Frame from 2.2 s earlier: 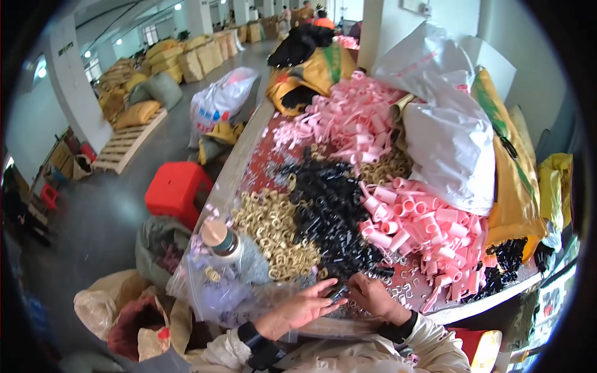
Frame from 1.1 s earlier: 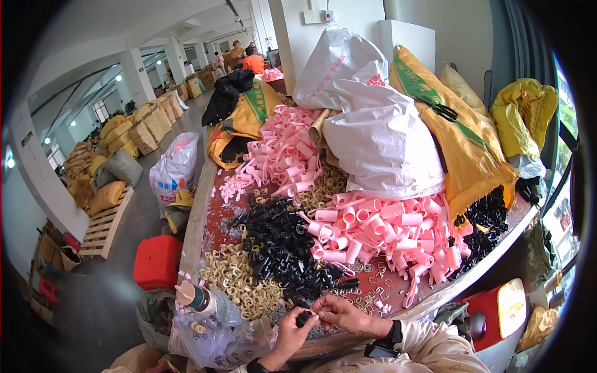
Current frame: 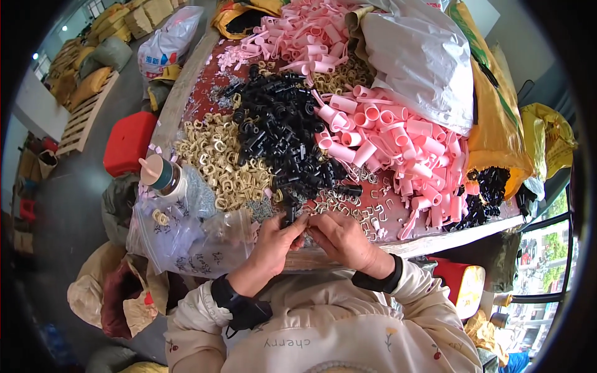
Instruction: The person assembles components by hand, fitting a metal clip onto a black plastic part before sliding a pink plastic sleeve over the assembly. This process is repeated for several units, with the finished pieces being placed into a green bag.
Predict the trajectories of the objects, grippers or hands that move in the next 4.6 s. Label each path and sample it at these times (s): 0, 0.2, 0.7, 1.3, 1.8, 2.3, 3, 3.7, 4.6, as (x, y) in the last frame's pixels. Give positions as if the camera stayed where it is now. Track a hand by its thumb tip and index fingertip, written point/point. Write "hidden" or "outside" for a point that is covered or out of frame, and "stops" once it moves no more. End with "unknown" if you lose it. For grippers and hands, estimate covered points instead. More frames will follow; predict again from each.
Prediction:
black plastic part: (290, 218) (295, 221) (320, 218) (319, 240) (300, 227) (304, 220) (280, 209) (316, 204) (308, 215)
left hand: (305, 214)/(305, 225) (312, 221)/(313, 228) (318, 212)/(330, 210) (313, 238)/(323, 230) (299, 224)/(308, 221) (301, 211)/(308, 209) (267, 206)/(278, 205) (303, 206)/(315, 201) (297, 218)/(309, 210)
right hand: (315, 233)/(313, 222) (321, 235)/(318, 224) (341, 229)/(340, 222) (330, 248)/(327, 243) (313, 234)/(314, 228) (325, 199)/(307, 194) (336, 193)/(338, 193) (335, 224)/(336, 217) (330, 227)/(325, 218)

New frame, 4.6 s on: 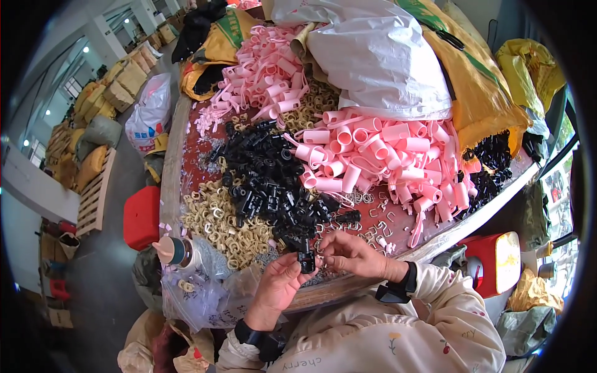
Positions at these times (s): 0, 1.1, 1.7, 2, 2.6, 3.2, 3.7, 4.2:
black plastic part: (306, 258) (318, 255) (307, 260) (267, 265) (290, 255) (307, 253) (272, 258) (251, 272)
beige plastic clip: hidden hidden hidden hidden (302, 241) (305, 254) (273, 263) (252, 276)
left hand: (296, 264)/(306, 253) (308, 266)/(316, 253) (301, 274)/(307, 260) (264, 273)/(267, 265) (287, 265)/(288, 256) (297, 258)/(301, 250) (264, 264)/(270, 260) (246, 279)/(253, 273)
right hand: (329, 263)/(323, 255) (328, 264)/(330, 261) (313, 266)/(312, 260) (294, 242)/(284, 240) (305, 236)/(306, 242) (308, 245)/(313, 240) (278, 252)/(285, 250) (299, 282)/(294, 279)

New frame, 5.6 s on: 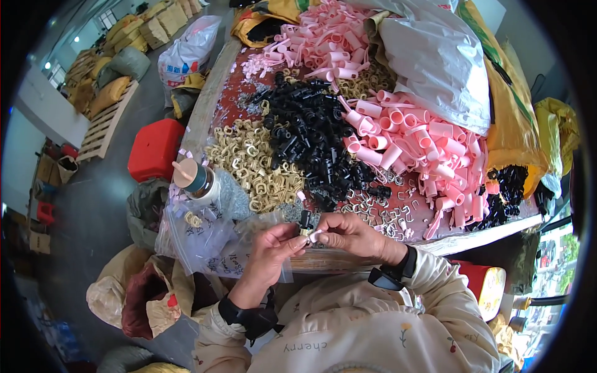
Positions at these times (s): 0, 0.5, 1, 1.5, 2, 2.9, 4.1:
black plastic part: (306, 225) (313, 221) (307, 218) (310, 224) (312, 222) (223, 230) (281, 216)
beige plastic clip: (306, 233) (313, 228) (306, 224) (310, 231) (311, 229) (224, 236) (278, 223)
small pink plastic piece: (315, 236) (400, 232) hidden hidden hidden (335, 170) hidden
left hand: (300, 238)/(301, 227) (308, 229)/(311, 223) (303, 225)/(307, 220) (305, 231)/(309, 226) (305, 230)/(309, 225) (216, 239)/(224, 233) (271, 222)/(281, 216)
right hand: (321, 237)/(320, 242) (403, 238)/(404, 234) (397, 226)/(406, 219) (398, 230)/(402, 223) (398, 237)/(401, 228) (338, 175)/(336, 174) (364, 235)/(365, 226)

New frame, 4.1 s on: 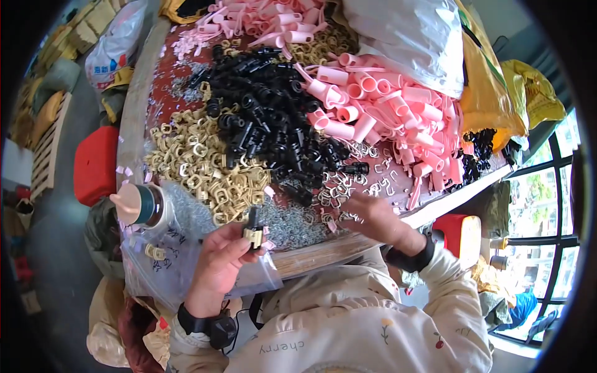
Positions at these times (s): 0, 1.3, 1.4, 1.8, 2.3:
black plastic part: (253, 228) (273, 236) (253, 243) (178, 268) (286, 234)
beige plastic clip: (252, 237) (275, 245) (255, 252) (181, 276) (286, 243)
left hand: (244, 240)/(252, 227) (264, 251)/(268, 240) unknown
right hand: (347, 221)/(346, 210) (343, 194)/(341, 189) (290, 178)/(292, 171) (144, 171)/(145, 162) (390, 205)/(389, 201)

